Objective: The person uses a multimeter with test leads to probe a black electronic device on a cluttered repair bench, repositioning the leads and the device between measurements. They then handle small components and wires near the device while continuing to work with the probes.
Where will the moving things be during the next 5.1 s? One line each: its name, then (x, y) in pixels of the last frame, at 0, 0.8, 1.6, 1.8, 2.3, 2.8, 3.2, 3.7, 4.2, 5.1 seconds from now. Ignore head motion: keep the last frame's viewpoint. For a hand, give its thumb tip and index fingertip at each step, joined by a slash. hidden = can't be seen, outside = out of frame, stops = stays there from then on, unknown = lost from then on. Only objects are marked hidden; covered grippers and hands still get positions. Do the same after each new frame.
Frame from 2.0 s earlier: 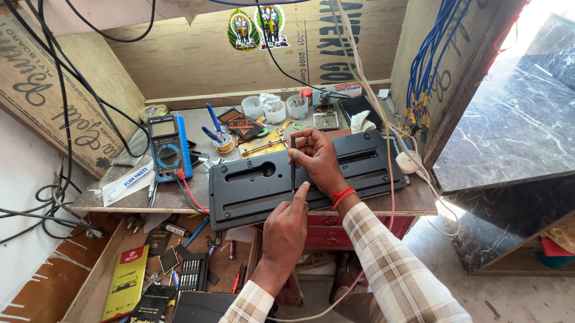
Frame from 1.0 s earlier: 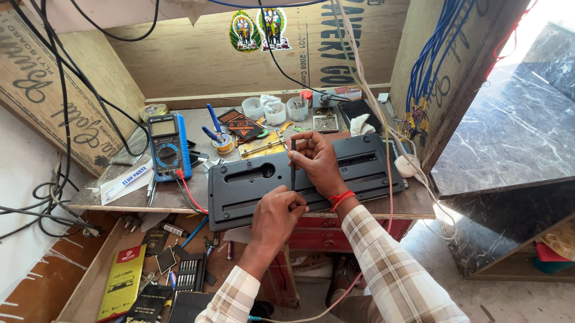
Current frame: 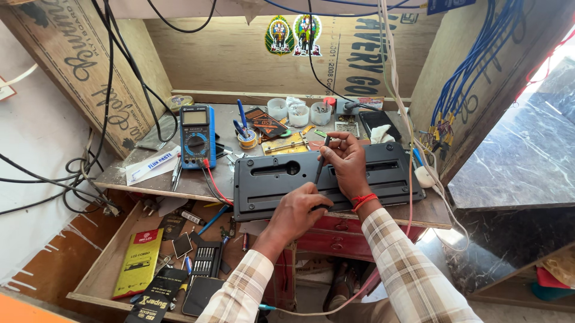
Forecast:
black precision screwdriver: (322, 161) (352, 171) (351, 188) (351, 188) (352, 189) (346, 193) (342, 194) (344, 190) (342, 187) (345, 192)
left hand: (323, 212)/(328, 203) (330, 212)/(332, 209) (329, 212)/(332, 208) (330, 213)/(333, 208) (330, 212)/(333, 208) (330, 212)/(333, 207) (332, 212)/(330, 194) (336, 204)/(337, 195) stops
right hand: (323, 147)/(328, 135) (357, 161)/(364, 145) (358, 182)/(368, 168) (359, 181)/(368, 168) (360, 183)/(370, 170) (344, 187)/(354, 178) (346, 187)/(350, 178) (344, 183)/(352, 171) (339, 187)/(348, 178) (345, 183)/(357, 180)

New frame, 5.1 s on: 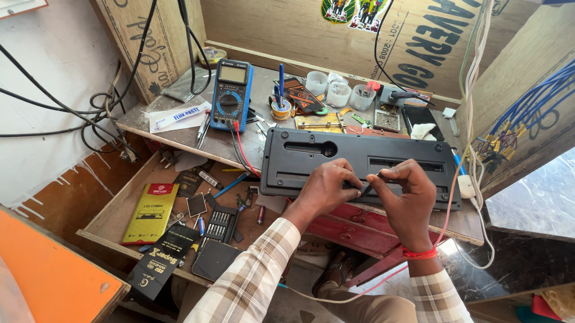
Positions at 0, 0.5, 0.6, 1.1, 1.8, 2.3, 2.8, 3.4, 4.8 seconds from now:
right hand: (372, 176)/(386, 176) (371, 181)/(376, 176) (371, 179)/(378, 175) (372, 180)/(384, 181) (371, 180)/(378, 177) (370, 189)/(377, 186) (378, 186)/(388, 177) (377, 184)/(387, 179) (383, 180)/(400, 178)

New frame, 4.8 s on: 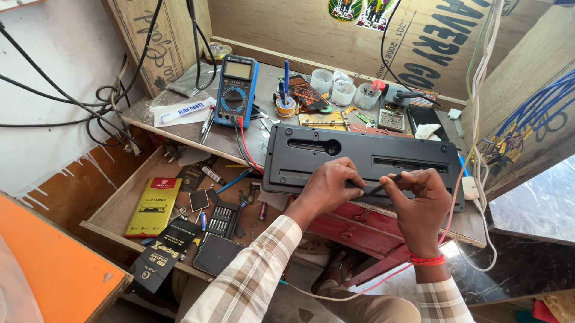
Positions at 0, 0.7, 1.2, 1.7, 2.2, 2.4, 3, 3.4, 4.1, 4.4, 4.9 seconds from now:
black precision screwdriver: (382, 186) (376, 183) (403, 167) (383, 163) (391, 165) (394, 165) (400, 164) (396, 164) stops
black smartphone: (218, 256) (218, 256) (218, 256) (218, 256) (218, 256) (218, 256) (218, 256) (222, 272) (230, 268) (221, 236) (220, 220)
left hand: (360, 195)/(362, 187) (361, 194)/(364, 186) (361, 191)/(362, 183) (358, 186)/(361, 180) (232, 222)/(235, 217) (236, 235)/(236, 227) (270, 310)/(270, 242) (269, 310)/(276, 252) (270, 300)/(271, 248) (268, 258)/(260, 211) (262, 233)/(252, 195)
right hand: (386, 180)/(403, 179) (379, 182)/(390, 175) (415, 153)/(433, 142) (384, 147)/(389, 136) (393, 149)/(397, 137) (396, 149)/(400, 137) (400, 148)/(404, 136) (397, 148)/(400, 135) stops

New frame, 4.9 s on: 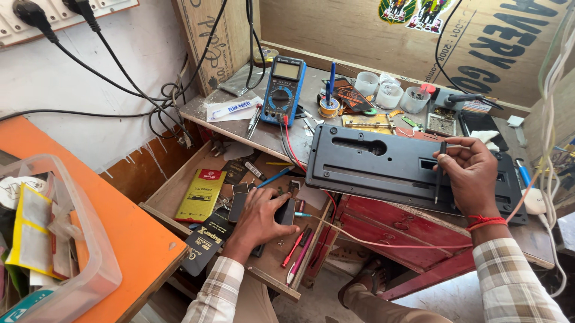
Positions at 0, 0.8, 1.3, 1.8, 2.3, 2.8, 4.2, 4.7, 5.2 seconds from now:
black precision screwdriver: (440, 171) (440, 171) (435, 173) (425, 172) (482, 147) (555, 231) (537, 212) stops
left hand: (295, 232)/(287, 193) (274, 237)/(273, 235) (270, 242)/(270, 240) (281, 228)/(277, 227) (417, 188)/(411, 187) (482, 206)/(480, 203) (484, 215)/(488, 213) stops
right hand: (442, 154)/(447, 141) (441, 156)/(446, 143) (437, 157)/(442, 144) (426, 157)/(432, 145) (492, 141)/(513, 121) (574, 225)/outside (556, 209)/outside (556, 211)/outside (556, 212)/outside

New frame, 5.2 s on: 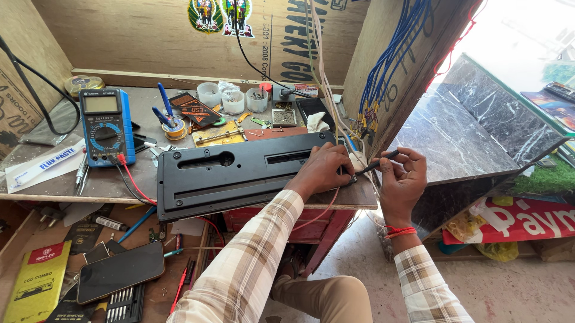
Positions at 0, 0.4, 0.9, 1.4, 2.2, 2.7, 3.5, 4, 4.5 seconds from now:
right hand: (384, 158)/(399, 150) (384, 159)/(399, 151) (384, 160)/(399, 151) (381, 159)/(398, 151) (378, 158)/(396, 153) (376, 159)/(391, 154) (373, 151)/(383, 139) (373, 149)/(383, 146) (373, 151)/(381, 147)

